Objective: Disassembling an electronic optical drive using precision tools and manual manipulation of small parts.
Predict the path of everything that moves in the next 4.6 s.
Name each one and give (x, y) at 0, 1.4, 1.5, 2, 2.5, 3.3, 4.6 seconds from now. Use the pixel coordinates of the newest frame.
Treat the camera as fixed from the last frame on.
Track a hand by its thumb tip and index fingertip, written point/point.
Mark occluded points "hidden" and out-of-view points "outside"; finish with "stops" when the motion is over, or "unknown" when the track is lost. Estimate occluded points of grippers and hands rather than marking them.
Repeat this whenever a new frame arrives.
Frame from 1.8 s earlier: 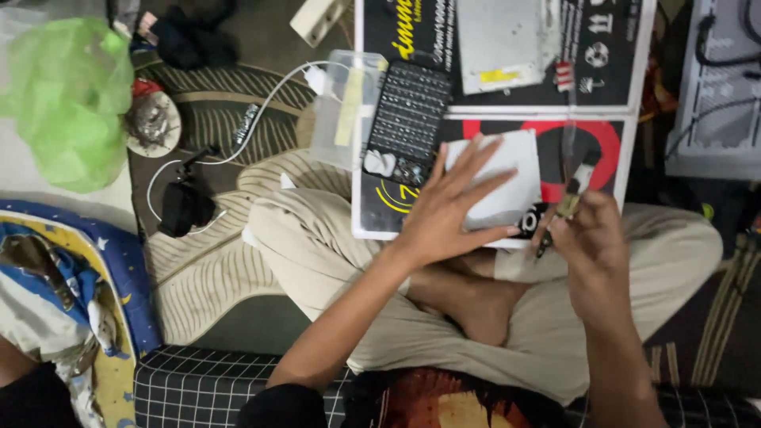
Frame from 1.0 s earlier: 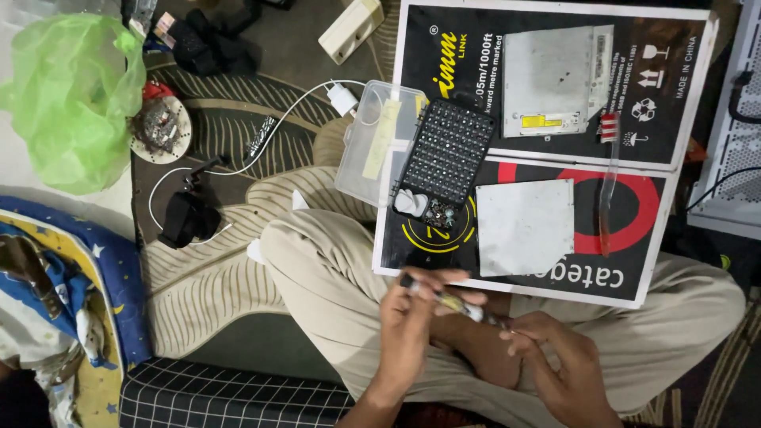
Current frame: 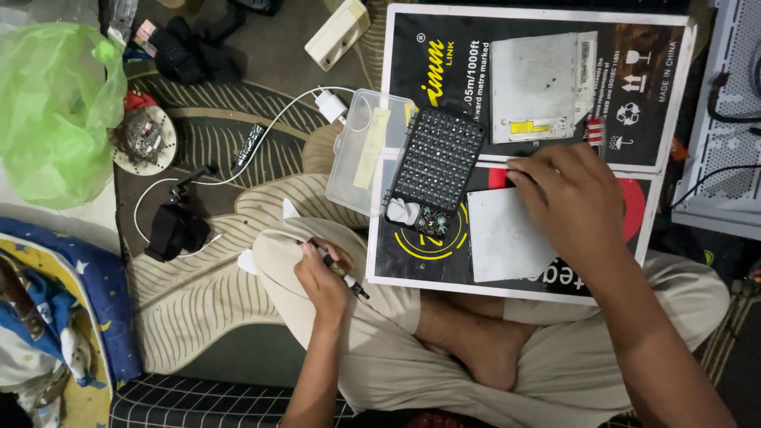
precision screwdriver: (339, 271) (339, 271) (339, 273) (441, 357) (505, 418) (526, 331) (634, 242)
silver metal drive cover: (511, 234) (511, 234) (511, 234) (511, 234) (511, 234) (511, 234) (522, 221)
left hand: (303, 247)/(337, 259) (306, 249)/(339, 259) (305, 248)/(337, 260) (357, 357)/(402, 337) (405, 421)/(455, 394) (555, 342)/(555, 338) (548, 263)/(554, 222)
right hand: (518, 174)/(517, 163) (500, 153)/(512, 141) (515, 176)/(534, 173) (607, 414)/outside outside (514, 372)/(541, 344) (595, 240)/(705, 248)

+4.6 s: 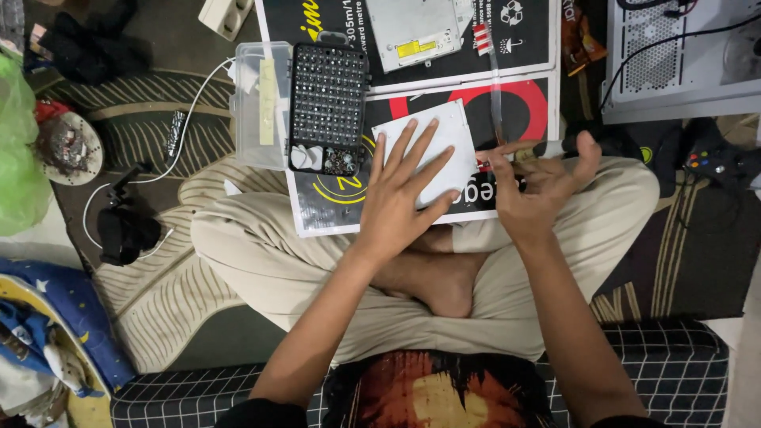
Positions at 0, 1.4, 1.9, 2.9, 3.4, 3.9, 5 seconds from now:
precision screwdriver: (535, 151) (526, 162) (524, 181) (524, 172) (536, 179) (539, 180) (608, 159)
silver metal drive cover: (426, 155) (434, 156) (441, 181) (448, 175) (456, 176) (453, 180) (451, 174)
left hand: (462, 190)/(455, 148) (469, 189)/(463, 147) (469, 220)/(465, 176) (476, 224)/(477, 173) (485, 224)/(488, 177) stops
right hand: (506, 160)/(592, 139) (509, 169)/(533, 160) (495, 191)/(554, 165) (509, 187)/(546, 160) (513, 191)/(563, 169) (527, 190)/(579, 164) (574, 171)/(701, 145)

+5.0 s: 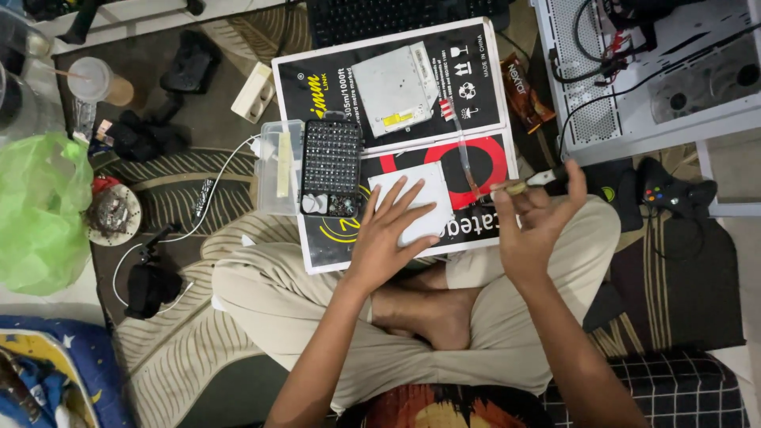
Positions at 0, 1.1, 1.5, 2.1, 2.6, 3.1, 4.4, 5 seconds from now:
precision screwdriver: (523, 184) (535, 190) (544, 187) (533, 199) (504, 217) (498, 220) (509, 239) (480, 148)
silver metal drive cover: (410, 203) (408, 206) (408, 206) (407, 204) (410, 208) (416, 204) (420, 251) (356, 280)
left hand: (441, 239)/(436, 205) (378, 106)/(381, 98) (377, 88)/(389, 81) (426, 247)/(423, 178) (420, 252)/(414, 178) (422, 245)/(422, 185) (354, 239)/(409, 229) (303, 275)/(353, 254)
right hand: (503, 196)/(579, 167) (520, 197)/(585, 168) (529, 196)/(592, 169) (524, 207)/(578, 178) (507, 216)/(544, 183) (501, 218)/(533, 183) (509, 240)/(484, 227) (480, 157)/(491, 148)

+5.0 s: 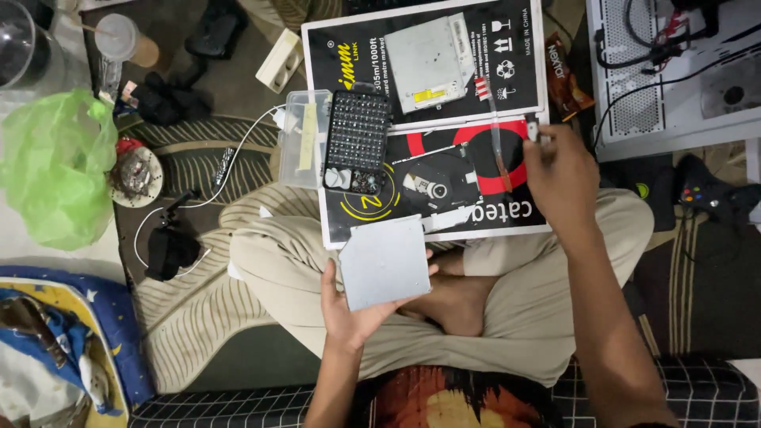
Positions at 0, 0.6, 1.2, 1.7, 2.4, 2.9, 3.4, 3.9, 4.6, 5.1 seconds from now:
precision screwdriver: (534, 131) (521, 152) stops
silver metal drive cover: (384, 262) (358, 260) (401, 228) (441, 224) (448, 208) (412, 201) (417, 198) (430, 221) (447, 221) (443, 213)
toothbrush with red and white bristles: (493, 133) (492, 127) (474, 271) (484, 219) (431, 252) (471, 239) (456, 259) (484, 212) (438, 233) (439, 242)
left hand: (331, 252)/(382, 234) (293, 248)/(351, 224) (342, 228)/(406, 194) (384, 223)/(428, 202) (376, 219)/(420, 224) (340, 202)/(417, 158) (344, 208)/(402, 168) (361, 218)/(410, 190) (386, 223)/(423, 200) (375, 215)/(426, 212)
right hand: (528, 140)/(541, 132) (484, 144)/(509, 151) (488, 307)/(481, 278) (494, 255)/(500, 233) (448, 288)/(444, 263) (483, 277)/(485, 254) (476, 294)/(474, 286) (495, 247)/(495, 226) (457, 267)/(453, 252) (453, 277)/(451, 249)

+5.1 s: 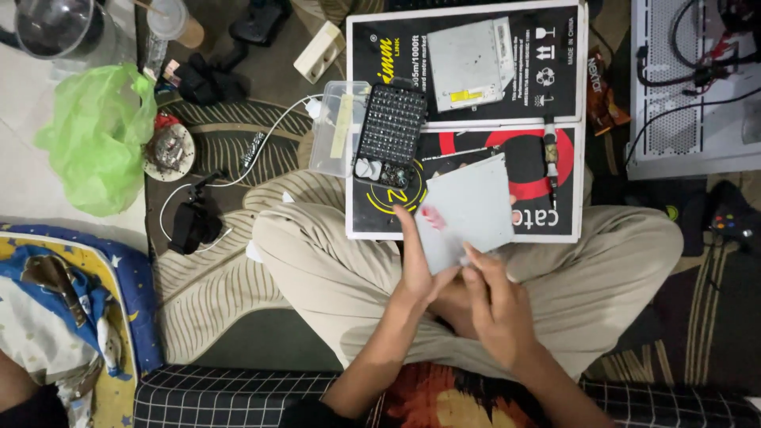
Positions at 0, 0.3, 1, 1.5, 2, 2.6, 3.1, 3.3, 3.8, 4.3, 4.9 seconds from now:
silver metal drive cover: (465, 212) (441, 194) (446, 209) (449, 212) (457, 216) (438, 246) (436, 250) (435, 248) (427, 235) (420, 203) (414, 201)
toothbrush with red and white bristles: (458, 240) (439, 277) (454, 252) (448, 250) (564, 222) (435, 265) (441, 251) (467, 244) (473, 230) (481, 246) (492, 238)
left hand: (396, 210)/(448, 210) (370, 205)/(438, 169) (371, 209)/(438, 178) (390, 206)/(442, 176) (381, 211)/(421, 198) (391, 214)/(448, 181) (363, 251)/(461, 197) (408, 271)/(462, 193) (363, 226)/(441, 182) (353, 192)/(426, 147) (353, 185)/(421, 146)
right hand: (468, 277)/(467, 249) (449, 311)/(451, 288) (457, 279)/(448, 265) (476, 288)/(466, 258) (538, 260)/(526, 221) (449, 306)/(470, 266) (459, 292)/(456, 264) (474, 281)/(475, 253) (490, 271)/(492, 252) (496, 279)/(498, 261) (505, 275)/(508, 257)

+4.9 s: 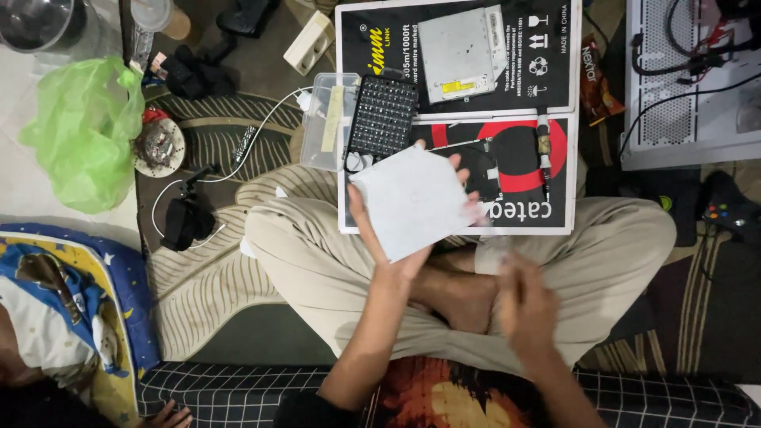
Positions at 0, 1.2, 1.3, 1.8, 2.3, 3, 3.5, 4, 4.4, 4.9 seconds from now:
silver metal drive cover: (413, 201) (451, 235) (450, 238) (478, 209) (478, 184) (481, 182) (481, 200) (474, 203) (464, 197) (457, 196)
toothbrush with red and white bristles: (493, 238) (454, 276) (494, 251) (527, 209) (461, 239) (460, 237) (502, 206) (522, 196) (501, 215) (496, 236)
left hand: (351, 185)/(420, 144) (438, 212)/(482, 188) (445, 209)/(478, 195) (427, 219)/(429, 199) (422, 202)/(433, 173) (418, 202)/(431, 170) (449, 218)/(433, 189) (441, 219)/(433, 189) (426, 212)/(420, 183) (404, 212)/(409, 185)
right hand: (506, 275)/(509, 257) (494, 301)/(474, 277) (515, 272)/(516, 265) (553, 250)/(542, 222) (479, 276)/(473, 253) (485, 274)/(475, 249) (521, 243)/(513, 222) (538, 230)/(534, 206) (521, 251)/(514, 225) (519, 275)/(513, 262)

